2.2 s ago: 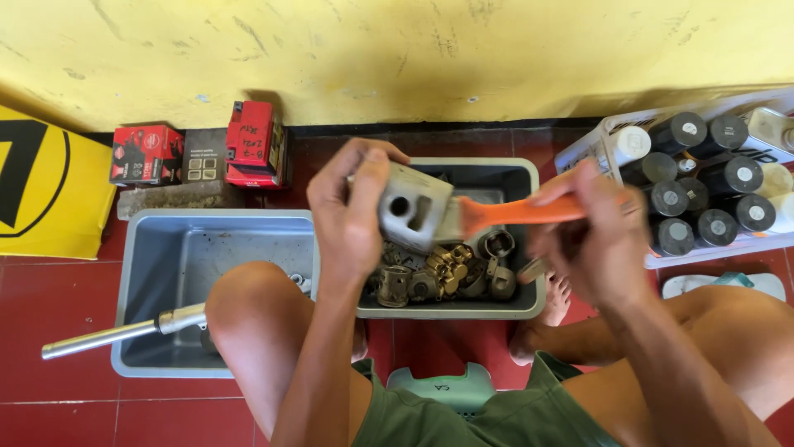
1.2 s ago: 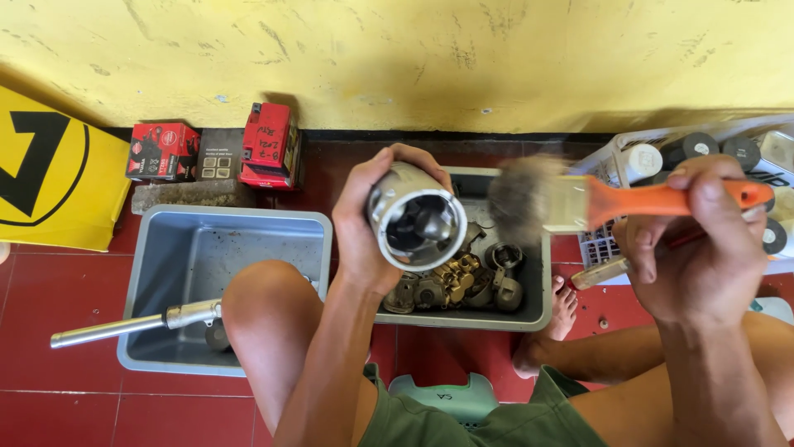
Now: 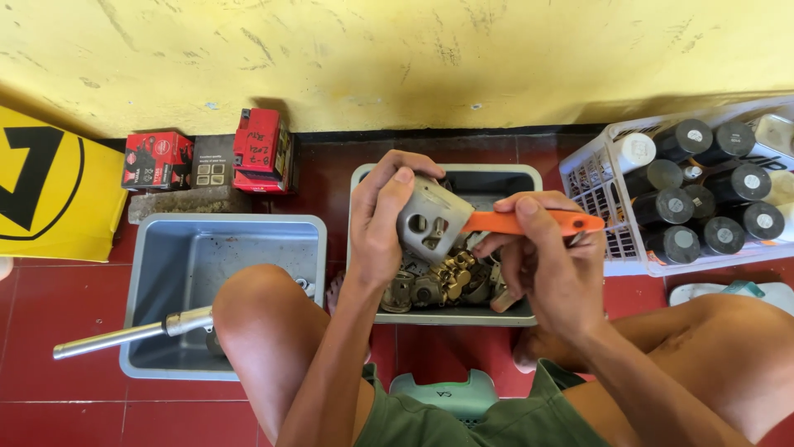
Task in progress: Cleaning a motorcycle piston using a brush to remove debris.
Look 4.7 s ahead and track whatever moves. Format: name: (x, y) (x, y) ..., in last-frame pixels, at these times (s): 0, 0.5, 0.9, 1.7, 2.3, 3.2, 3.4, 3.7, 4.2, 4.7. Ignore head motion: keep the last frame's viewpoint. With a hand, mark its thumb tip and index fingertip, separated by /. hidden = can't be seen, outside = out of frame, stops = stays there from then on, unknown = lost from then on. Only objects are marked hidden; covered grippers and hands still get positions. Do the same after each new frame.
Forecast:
silver metal piston: (432, 220) (438, 209) (406, 161) (430, 176) (443, 219) (437, 229) (441, 224) (380, 211) (391, 222) (423, 183)
orange-handled paintbrush: (509, 222) (513, 211) (590, 143) (544, 204) (529, 215) (508, 222) (529, 213) (682, 153) (648, 202) (530, 222)
small wooden wire brush: (505, 300) (504, 284) (538, 238) (522, 261) (513, 281) (531, 270) (534, 268) (651, 230) (613, 265) (584, 261)
left hand: (404, 177)/(438, 178) (407, 171)/(434, 169) (351, 148)/(380, 141) (392, 159)/(412, 149) (418, 179)/(443, 182) (412, 179)/(442, 194) (419, 176)/(447, 192) (335, 154)/(386, 162) (355, 162)/(405, 177) (386, 161)/(416, 153)
right hand: (529, 204)/(506, 209) (543, 191)/(516, 198) (644, 146)/(632, 146) (580, 190)/(557, 192) (557, 192)/(530, 204) (540, 195)/(511, 213) (561, 175)/(534, 197) (793, 121)/(752, 139) (725, 159)/(692, 182) (553, 214)/(537, 212)

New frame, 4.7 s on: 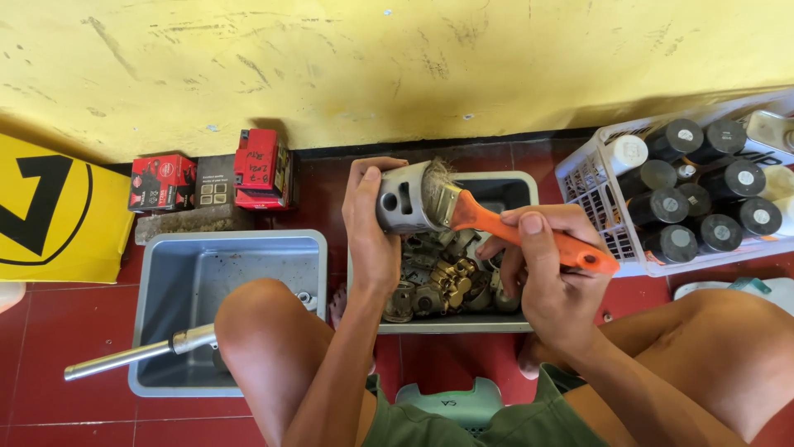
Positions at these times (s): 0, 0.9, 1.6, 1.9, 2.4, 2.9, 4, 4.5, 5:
silver metal piston: (409, 197) (414, 218) (414, 207) (412, 206) (413, 179) (387, 185) (405, 172) (426, 185) (399, 195)
orange-handled paintbrush: (511, 231) (530, 213) (530, 233) (527, 248) (571, 201) (543, 233) (547, 219) (554, 222) (520, 242)
small wooden wire brush: (567, 266) (524, 261) hidden hidden hidden hidden hidden hidden hidden
left hand: (372, 178)/(401, 169) (377, 182)/(411, 177) (396, 182)/(402, 175) (386, 181)/(393, 173) (383, 165)/(431, 156) (332, 162)/(393, 155) (365, 179)/(394, 179) (388, 184)/(417, 175) (348, 182)/(398, 164)
right hand: (532, 222)/(517, 220) (577, 181)/(549, 199) (585, 220)/(577, 220) (548, 231)/(537, 240) (613, 188)/(606, 187) (574, 207)/(540, 229) (587, 219)/(558, 220) (600, 211)/(603, 215) (552, 233)/(542, 240)

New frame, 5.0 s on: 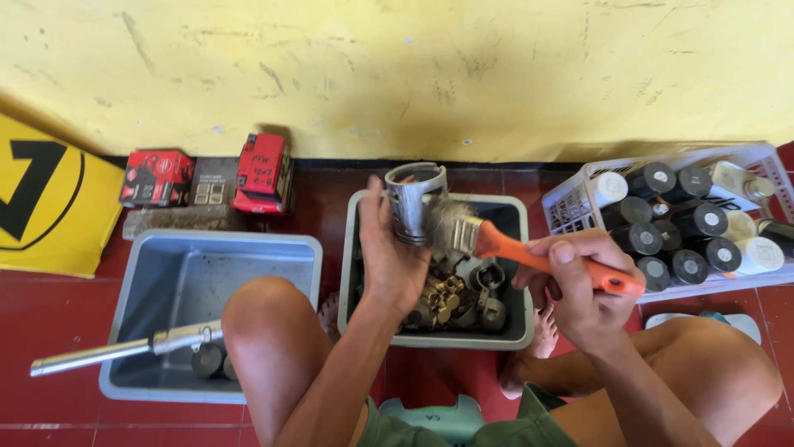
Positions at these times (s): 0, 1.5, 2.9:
orange-handled paintbrush: (527, 255) (531, 287) (503, 290)
left hand: (370, 185)/(416, 174) (387, 174)/(434, 169) (390, 181)/(448, 182)
right hand: (558, 248)/(548, 254) (545, 316)/(546, 303) (496, 325)/(499, 316)

